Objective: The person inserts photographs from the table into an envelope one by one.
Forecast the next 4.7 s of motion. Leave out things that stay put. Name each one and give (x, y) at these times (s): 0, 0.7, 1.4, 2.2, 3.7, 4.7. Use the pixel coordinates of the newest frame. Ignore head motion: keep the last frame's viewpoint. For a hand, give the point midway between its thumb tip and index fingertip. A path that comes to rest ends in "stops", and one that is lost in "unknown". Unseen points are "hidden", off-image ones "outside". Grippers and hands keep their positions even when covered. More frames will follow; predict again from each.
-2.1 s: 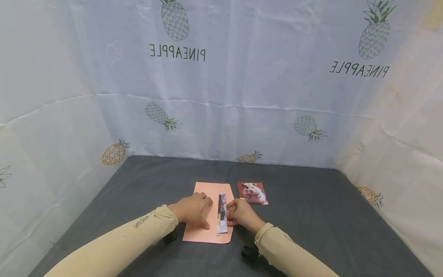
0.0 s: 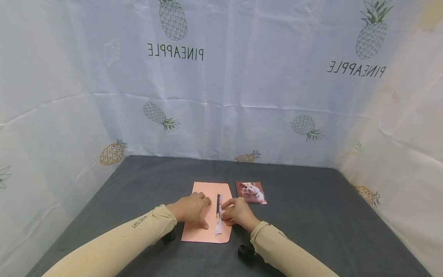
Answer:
right hand: (220, 217) (221, 218) (221, 218) (245, 192) (262, 196) (265, 196)

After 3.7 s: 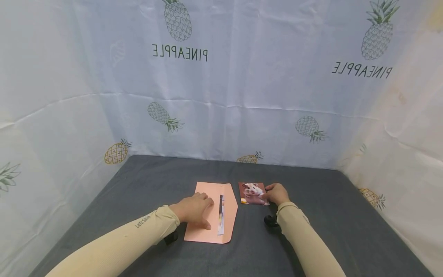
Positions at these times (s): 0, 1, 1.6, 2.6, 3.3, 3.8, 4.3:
white hamster photograph: (253, 193) (255, 193) (258, 190) (242, 199) (238, 201) stops
right hand: (265, 197) (268, 197) (269, 189) (252, 198) (246, 200) stops

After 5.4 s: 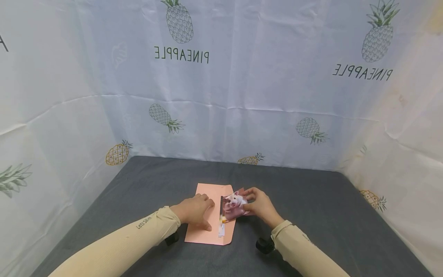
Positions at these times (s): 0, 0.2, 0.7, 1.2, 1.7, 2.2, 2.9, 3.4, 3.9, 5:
white hamster photograph: (234, 205) (234, 205) (233, 207) (231, 208) (229, 208) (229, 210) (226, 212) stops
right hand: (243, 204) (242, 204) (244, 202) (240, 203) (236, 205) (235, 208) (229, 211) (226, 212) stops

